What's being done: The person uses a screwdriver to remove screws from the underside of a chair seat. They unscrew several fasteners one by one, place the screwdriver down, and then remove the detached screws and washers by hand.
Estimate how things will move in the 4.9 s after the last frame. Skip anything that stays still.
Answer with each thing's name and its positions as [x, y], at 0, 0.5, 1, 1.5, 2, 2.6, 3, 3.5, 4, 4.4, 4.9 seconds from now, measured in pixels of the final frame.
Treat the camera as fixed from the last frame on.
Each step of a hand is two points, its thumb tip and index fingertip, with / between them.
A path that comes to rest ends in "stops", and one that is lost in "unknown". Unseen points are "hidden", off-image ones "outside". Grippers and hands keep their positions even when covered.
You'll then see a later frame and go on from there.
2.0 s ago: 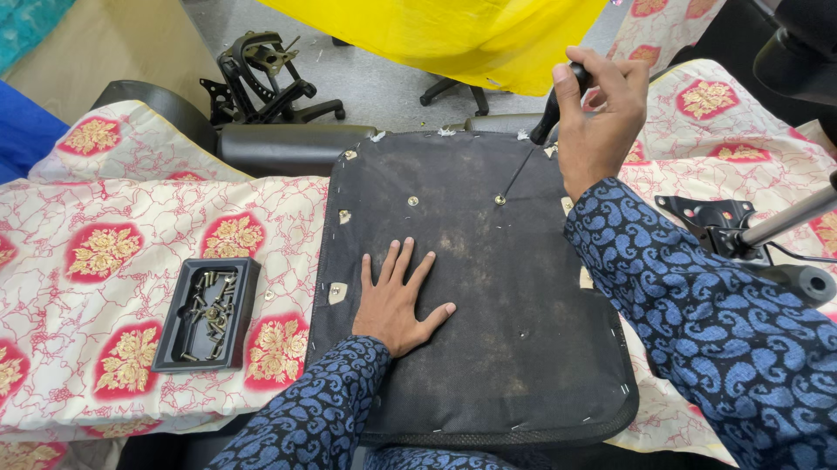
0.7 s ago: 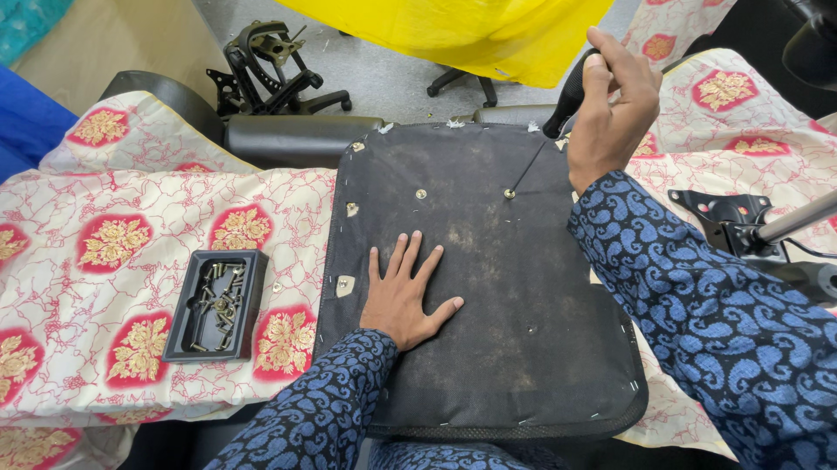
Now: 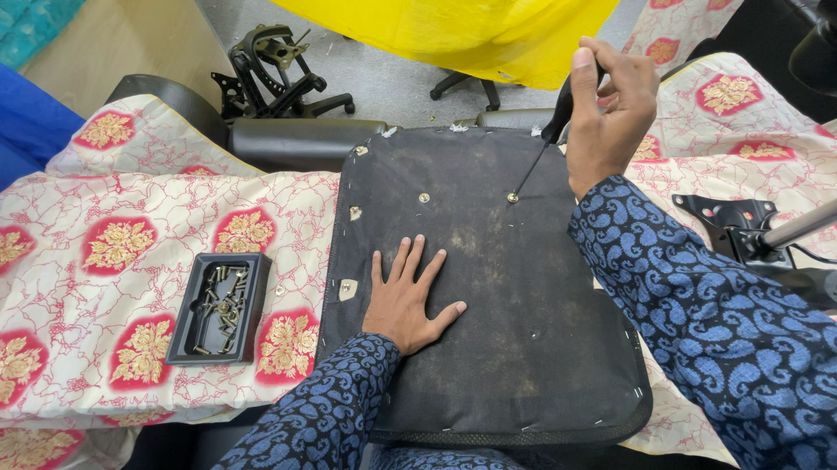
right hand: [582, 61]/[584, 45] [587, 59]/[588, 44] [597, 67]/[589, 43] [598, 67]/[594, 37] [601, 67]/[599, 40] [610, 71]/[616, 42] [592, 69]/[609, 58] [596, 61]/[608, 50] [604, 60]/[609, 44] [604, 66]/[613, 35] [599, 62]/[607, 26]

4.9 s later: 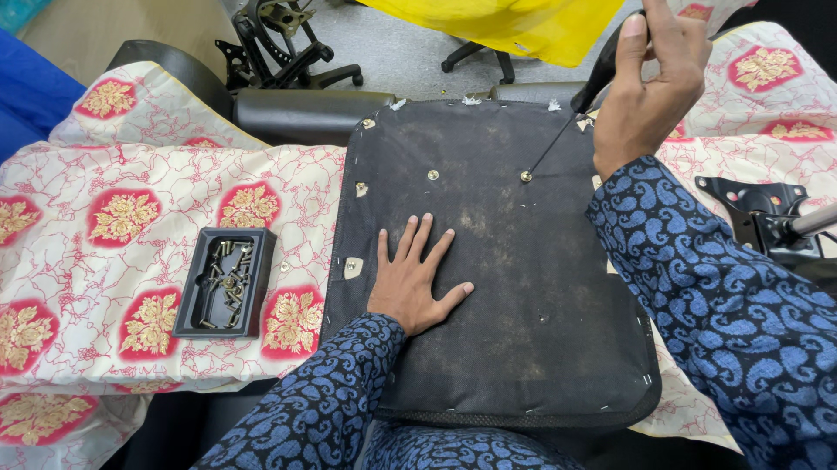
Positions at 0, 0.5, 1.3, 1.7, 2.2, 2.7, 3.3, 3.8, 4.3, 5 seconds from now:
right hand: [634, 27]/outside [629, 28]/outside [618, 28]/[638, 8] [620, 28]/[638, 13] [632, 24]/[654, 25] [629, 31]/[633, 22] [621, 24]/[643, 16] [632, 33]/[628, 28] [655, 23]/[643, 2] [629, 29]/[636, 21]

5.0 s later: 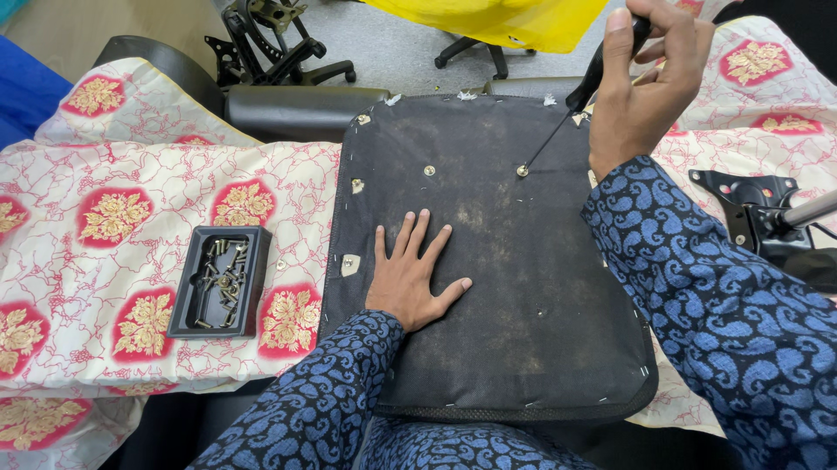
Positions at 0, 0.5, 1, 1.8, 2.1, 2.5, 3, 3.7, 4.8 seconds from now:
right hand: [622, 25]/[629, 17] [618, 23]/[625, 15] [619, 18]/outside [628, 19]/[634, 1] [630, 26]/[636, 1] [618, 21]/[623, 6] [617, 23]/[623, 5] [621, 28]/[624, 1] [617, 33]/outside

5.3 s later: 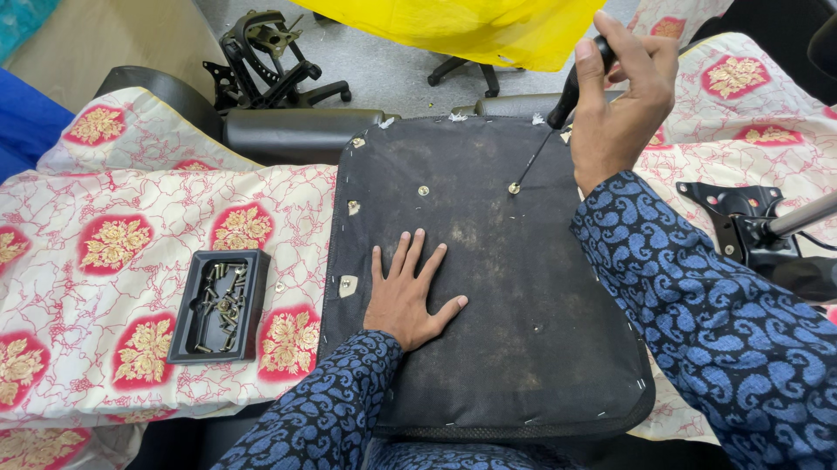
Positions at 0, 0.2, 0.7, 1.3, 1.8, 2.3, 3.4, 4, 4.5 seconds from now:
right hand: [585, 47]/[600, 17] [600, 50]/[601, 23] [607, 44]/[605, 16] [607, 47]/[613, 14] [595, 44]/[609, 20] [583, 42]/[600, 27] [585, 51]/[598, 31] stops

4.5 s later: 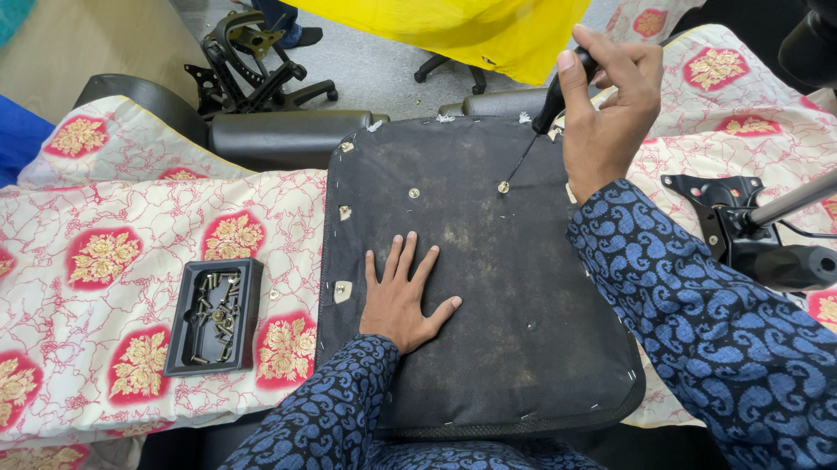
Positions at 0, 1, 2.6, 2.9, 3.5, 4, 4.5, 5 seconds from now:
long black-handled flathead screwdriver: [541, 124] [548, 125] [547, 122] [548, 122] [556, 127] [579, 160] [513, 239] [511, 241]
right hand: [566, 56]/[579, 30] [571, 51]/[579, 31] [577, 52]/[582, 31] [587, 54]/[591, 19] [608, 68]/[606, 28] [666, 113]/[668, 111] [576, 232]/[582, 239] [625, 226]/[633, 224]

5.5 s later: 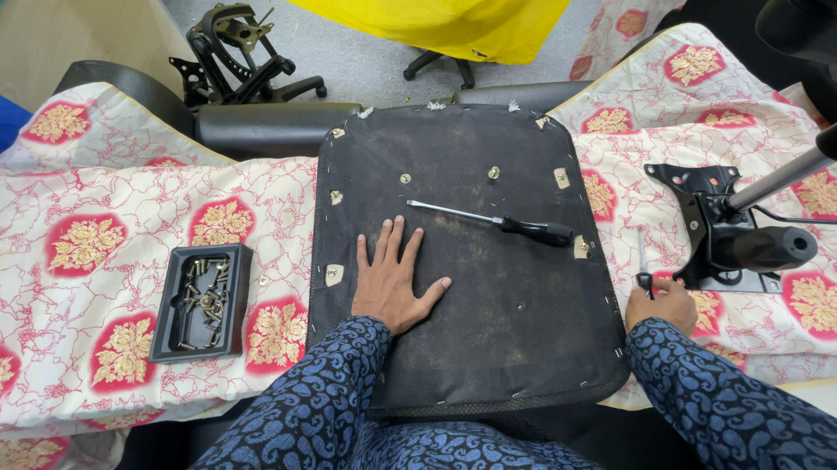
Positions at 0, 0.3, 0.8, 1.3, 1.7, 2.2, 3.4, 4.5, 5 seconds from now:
short black-handled screwdriver: [645, 281] [627, 185] [558, 148] [536, 146] [531, 140] stops
right hand: [640, 286]/[657, 282] [635, 192]/[631, 190] [580, 118]/[604, 98] [555, 117]/[574, 99] [547, 102]/[558, 77] [543, 104]/[554, 78] [538, 91]/[547, 72] [548, 84]/[555, 67] [559, 82]/[558, 68]

